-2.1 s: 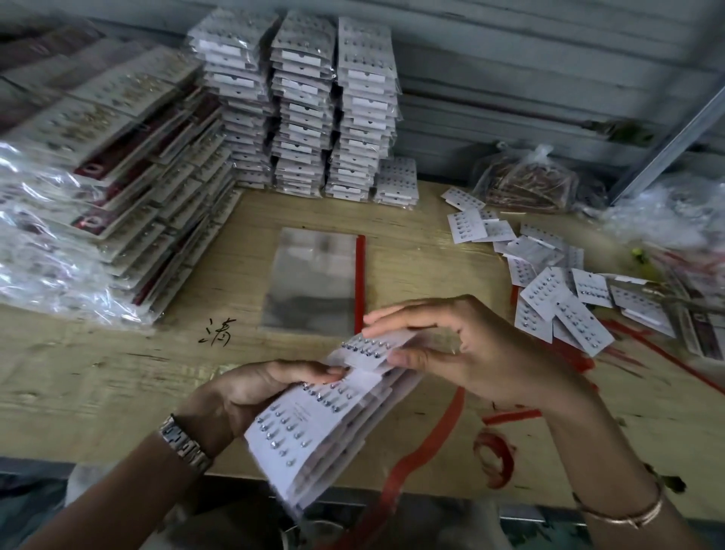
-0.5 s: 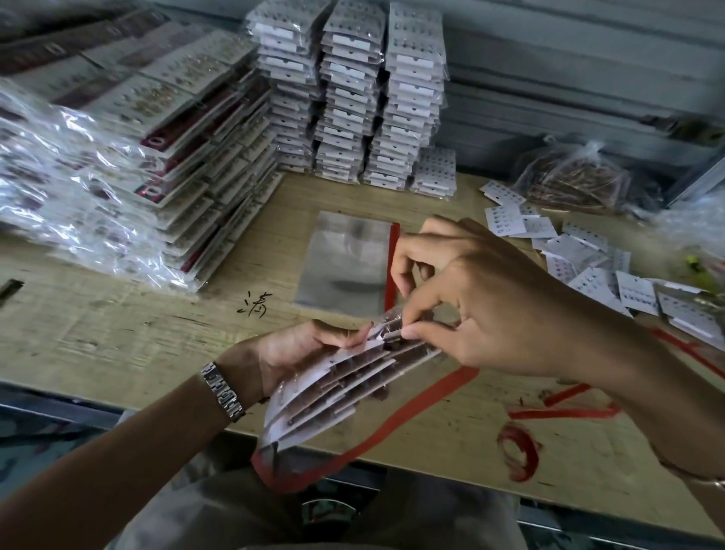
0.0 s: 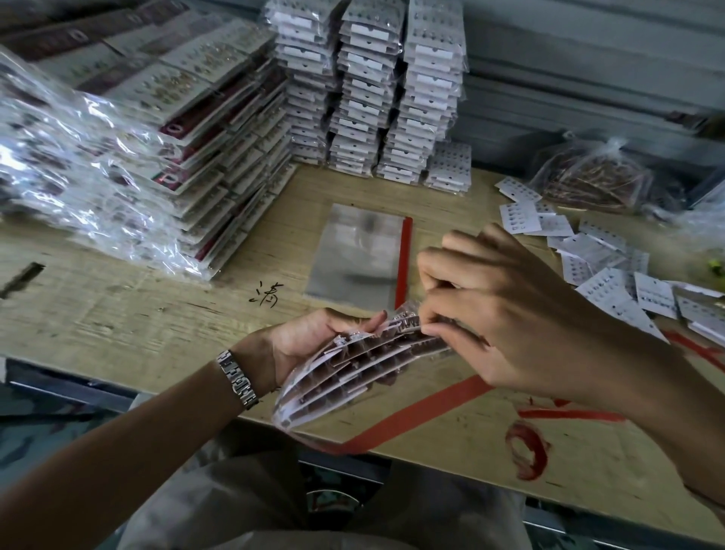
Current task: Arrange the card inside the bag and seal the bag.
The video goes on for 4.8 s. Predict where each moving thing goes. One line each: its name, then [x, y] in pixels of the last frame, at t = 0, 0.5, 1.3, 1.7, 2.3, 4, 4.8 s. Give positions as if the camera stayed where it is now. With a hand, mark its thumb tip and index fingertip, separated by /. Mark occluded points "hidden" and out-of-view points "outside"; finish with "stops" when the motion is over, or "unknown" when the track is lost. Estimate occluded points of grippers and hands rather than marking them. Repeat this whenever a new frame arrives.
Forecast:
red adhesive backing strip: [388, 429] [387, 432] [382, 454] [384, 459] [387, 444] [385, 446] [388, 438]
right hand: [423, 323]/[439, 326] [423, 315]/[435, 329] [434, 317]/[426, 337] [435, 323]/[420, 341] [431, 331]/[437, 330] [447, 326]/[443, 349] [448, 324]/[448, 335]

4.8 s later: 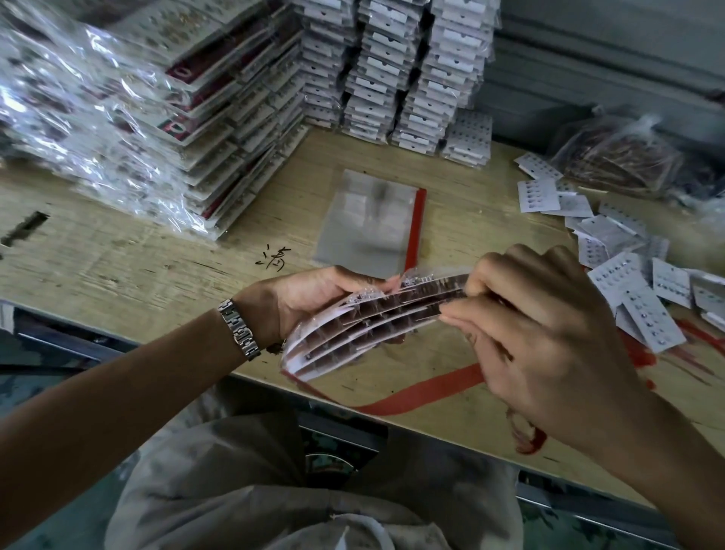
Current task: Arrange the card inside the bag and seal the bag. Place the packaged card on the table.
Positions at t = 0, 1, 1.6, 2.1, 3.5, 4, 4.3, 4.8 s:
clear bag of earring cards: [374, 327] [417, 310] [414, 331] [411, 337] hidden hidden [417, 327] [416, 259]
red adhesive backing strip: [394, 403] [434, 270] [418, 352] [432, 376] hidden hidden [434, 357] [410, 320]
left hand: [385, 295]/[404, 329] [329, 251]/[388, 271] [388, 339]/[400, 298] [374, 375]/[380, 330] unknown
right hand: [463, 293]/[462, 304] [513, 288]/[526, 276] [515, 280]/[468, 286] [437, 331]/[414, 307] unknown

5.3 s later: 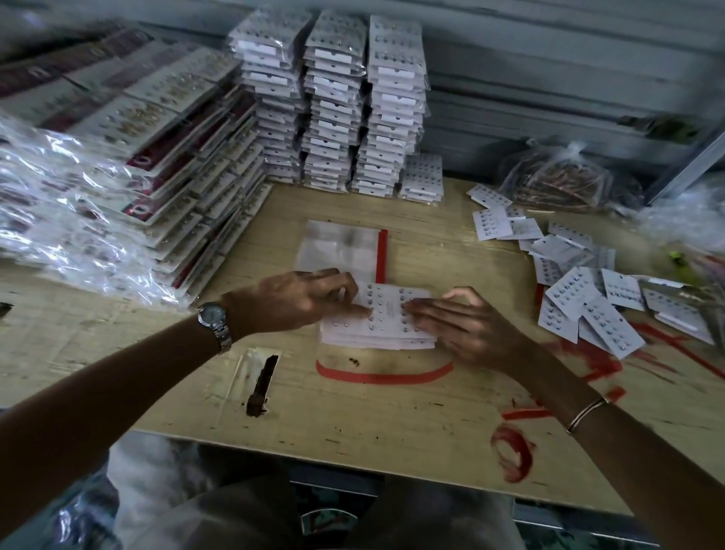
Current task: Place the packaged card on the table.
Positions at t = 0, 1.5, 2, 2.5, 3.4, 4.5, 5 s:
red adhesive backing strip: [383, 379] [398, 382] [395, 381] [397, 381] [398, 383] [378, 385] [410, 384]
left hand: [333, 307]/[364, 301] [310, 381]/[318, 370] [313, 381]/[320, 375] [314, 382]/[318, 376] [324, 361]/[325, 376] [311, 366]/[310, 381] [309, 368]/[312, 380]
right hand: [430, 320]/[411, 315] [320, 364]/[315, 352] [322, 372]/[322, 363] [325, 369]/[321, 357] [330, 382]/[329, 368] [394, 385]/[392, 373] [327, 383]/[331, 372]

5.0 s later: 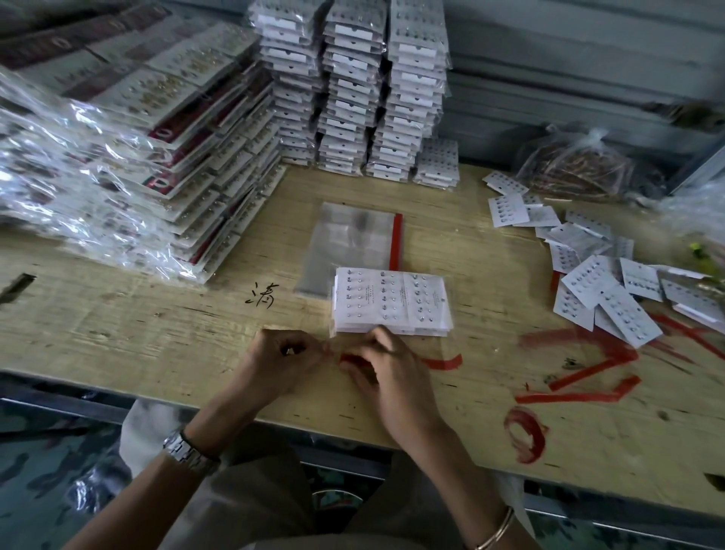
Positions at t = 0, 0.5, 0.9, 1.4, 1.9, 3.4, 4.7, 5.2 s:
clear bag of earring cards: [392, 303] [392, 303] [392, 303] [391, 304] [390, 305] [399, 265] [398, 339] [397, 323]
red adhesive backing strip: [426, 363] [406, 360] [442, 360] [517, 359] [537, 356] [562, 345] stops
left hand: [323, 347]/[327, 358] [324, 345]/[329, 354] [324, 344]/[326, 356] [320, 347]/[323, 358] [317, 349]/[319, 363] [339, 254]/[342, 255] [329, 307]/[331, 299] [321, 283]/[330, 282]
right hand: [342, 361]/[346, 351] [372, 357]/[379, 362] [478, 367]/[482, 370] [581, 365]/[582, 368] [600, 356]/[600, 360] [463, 263]/[462, 258] [475, 323]/[468, 311] [485, 308]/[482, 301]

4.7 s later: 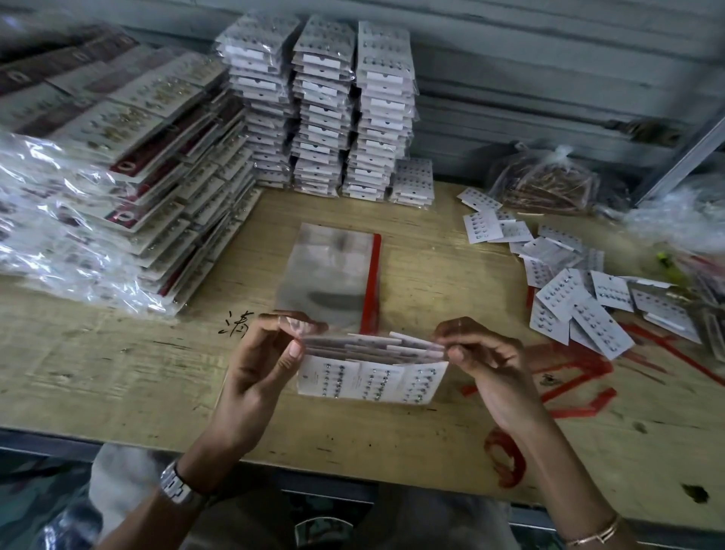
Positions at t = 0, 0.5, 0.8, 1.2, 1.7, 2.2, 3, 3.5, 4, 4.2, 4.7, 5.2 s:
clear bag of earring cards: [372, 369] [369, 352] [370, 357] [369, 360] [366, 367] [366, 365] [365, 373] [362, 373] [365, 377] [364, 385] [364, 413] [373, 378]
left hand: [299, 339]/[302, 330] [291, 314]/[300, 313] [294, 317]/[302, 318] [293, 326]/[303, 326] [288, 331]/[301, 341] [277, 328]/[295, 339] [274, 344]/[290, 351] [278, 321]/[291, 335] [277, 325]/[288, 340] [280, 337]/[292, 355] [265, 387]/[281, 405] [287, 320]/[298, 332]
right hand: [449, 348]/[442, 336] [457, 333]/[454, 326] [460, 332]/[456, 328] [454, 344]/[447, 343] [453, 353]/[448, 356] [457, 349]/[449, 351] [467, 367]/[455, 362] [460, 350]/[456, 348] [463, 355]/[459, 355] [463, 370]/[455, 377] [452, 400]/[443, 416] [474, 332]/[463, 350]

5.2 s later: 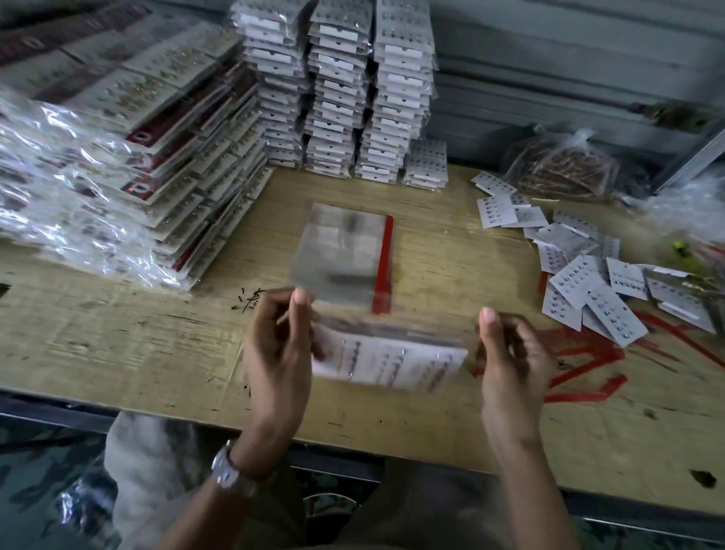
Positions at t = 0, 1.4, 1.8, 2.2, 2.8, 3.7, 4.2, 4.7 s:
left hand: [303, 295]/[313, 307] [305, 330]/[317, 334] [308, 328]/[313, 342] [299, 351]/[305, 357] [301, 357]/[303, 366] [292, 367]/[291, 372] [300, 370]/[301, 380] [296, 347]/[296, 378]
right hand: [490, 312]/[477, 329] [474, 344]/[461, 361] [473, 357]/[458, 367] [455, 368]/[449, 376] [446, 376]/[443, 387] [447, 382]/[449, 389] [438, 382]/[445, 387] [461, 374]/[453, 405]

